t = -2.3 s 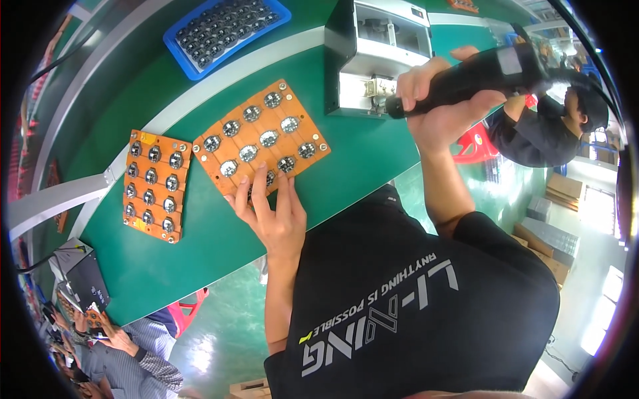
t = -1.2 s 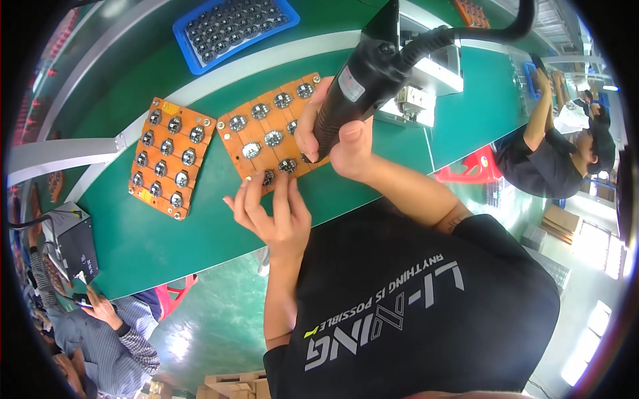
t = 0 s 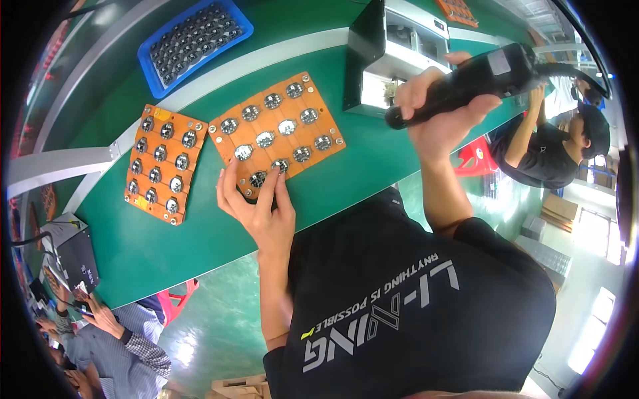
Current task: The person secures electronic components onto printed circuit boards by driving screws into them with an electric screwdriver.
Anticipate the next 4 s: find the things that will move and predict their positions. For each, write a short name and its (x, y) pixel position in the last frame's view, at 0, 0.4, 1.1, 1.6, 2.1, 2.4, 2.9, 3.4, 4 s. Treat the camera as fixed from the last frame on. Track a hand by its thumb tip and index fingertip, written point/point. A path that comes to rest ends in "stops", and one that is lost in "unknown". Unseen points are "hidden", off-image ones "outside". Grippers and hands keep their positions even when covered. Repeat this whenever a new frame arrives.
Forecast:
black electric screwdriver: (464, 86) (361, 114) (342, 138) (323, 118) (493, 91) (485, 89) (439, 78) (412, 91) (485, 82)
right hand: (508, 108)/(441, 53) (395, 149)/(320, 80) (364, 189)/(309, 103) (331, 160)/(284, 98) (529, 122)/(482, 52) (513, 112)/(469, 58) (469, 82)/(421, 54) (464, 117)/(378, 50) (509, 97)/(464, 52)

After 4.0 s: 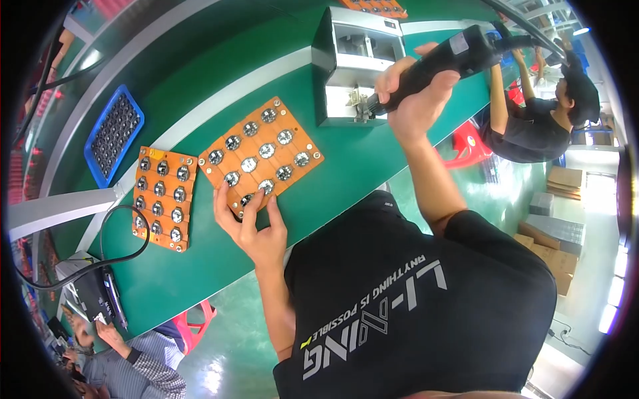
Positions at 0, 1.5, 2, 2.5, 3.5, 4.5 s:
black electric screwdriver: (437, 70) (282, 139) (259, 144) (268, 131) (437, 75) (287, 134)
left hand: (269, 199)/(263, 193) (274, 198)/(263, 192) (273, 198)/(260, 192) (274, 199)/(262, 193) (250, 210)/(248, 207) (251, 210)/(251, 200)
right hand: (461, 77)/(414, 46) (294, 166)/(254, 125) (263, 181)/(236, 139) (276, 171)/(238, 123) (466, 89)/(416, 49) (320, 150)/(255, 109)

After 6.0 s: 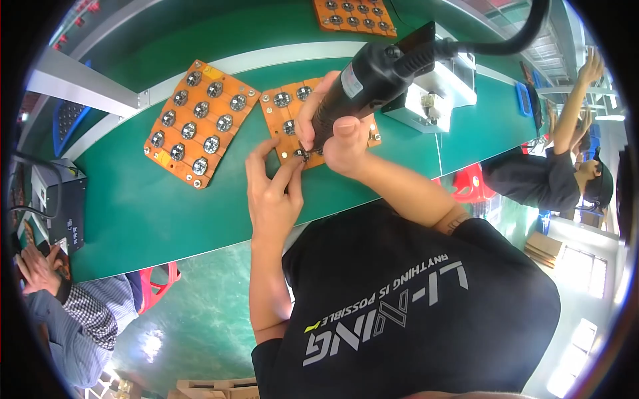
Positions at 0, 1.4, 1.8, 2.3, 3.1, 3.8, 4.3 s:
black electric screwdriver: (354, 97) (426, 110) (368, 105) (314, 98) (510, 116) (448, 82) (422, 66)
left hand: (298, 165)/(298, 157) (299, 173)/(289, 155) (301, 171)/(292, 156) (298, 170)/(289, 154) (351, 163)/(346, 136) (352, 156)/(352, 114) (358, 156)/(355, 116)
right hand: (347, 128)/(315, 84) (454, 137)/(392, 73) (382, 131)/(329, 85) (293, 139)/(276, 86) (531, 139)/(495, 88) (461, 99)/(420, 58) (424, 79)/(394, 51)

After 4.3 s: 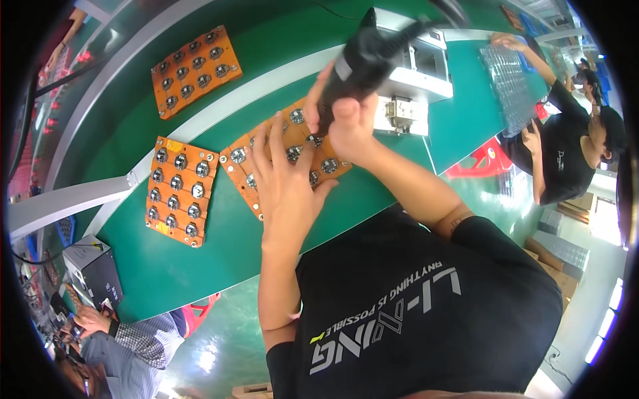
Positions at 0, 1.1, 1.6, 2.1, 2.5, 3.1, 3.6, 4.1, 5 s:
black electric screwdriver: (349, 82) (486, 94) (400, 91) (357, 93) (342, 86) (498, 110) (455, 98) (354, 97) (445, 90)
left hand: (330, 183)/(313, 146) (328, 185)/(310, 153) (328, 185)/(310, 154) (329, 187)/(311, 154) (299, 172)/(286, 161) (292, 160)/(291, 157) (290, 160)/(286, 157) (297, 162)/(292, 159) (288, 169)/(279, 153)
right hand: (345, 106)/(320, 71) (515, 119)/(462, 64) (425, 116)/(367, 61) (371, 114)/(329, 76) (345, 110)/(307, 71) (540, 141)/(490, 71) (495, 122)/(428, 69) (377, 121)/(323, 73) (485, 120)/(415, 45)

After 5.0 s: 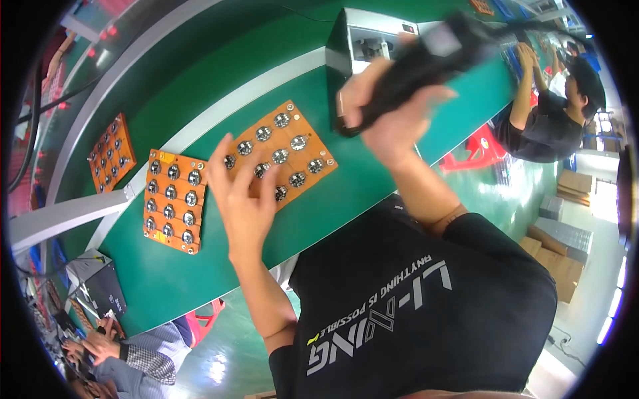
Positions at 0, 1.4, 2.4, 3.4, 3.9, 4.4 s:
black electric screwdriver: (411, 75) (458, 79) (312, 83) (287, 86) (258, 102) (466, 79)
left hand: (274, 170)/(265, 155) (241, 166)/(247, 152) (256, 183)/(269, 159) (260, 182)/(269, 159) (258, 186)/(267, 164) (256, 188)/(271, 163)
right hand: (454, 96)/(380, 36) (501, 98)/(448, 49) (340, 87)/(275, 61) (300, 97)/(259, 78) (260, 131)/(242, 93) (504, 121)/(469, 56)

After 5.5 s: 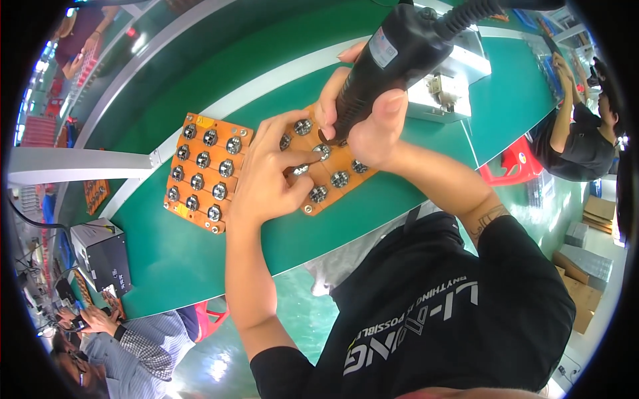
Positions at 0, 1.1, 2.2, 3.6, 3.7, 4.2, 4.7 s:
black electric screwdriver: (379, 75) (481, 54) (373, 64) (302, 105) (309, 89) (514, 71) (474, 67)
left hand: (301, 177)/(317, 156) (292, 174)/(311, 157) (293, 177)/(310, 155) (286, 161)/(291, 145) (289, 166)/(292, 142) (284, 168)/(296, 129) (287, 169)/(293, 120)
right hand: (408, 101)/(338, 53) (516, 81)/(438, 17) (406, 77)/(328, 52) (307, 147)/(281, 80) (322, 138)/(291, 63) (555, 114)/(537, 65) (520, 68)/(438, 25)

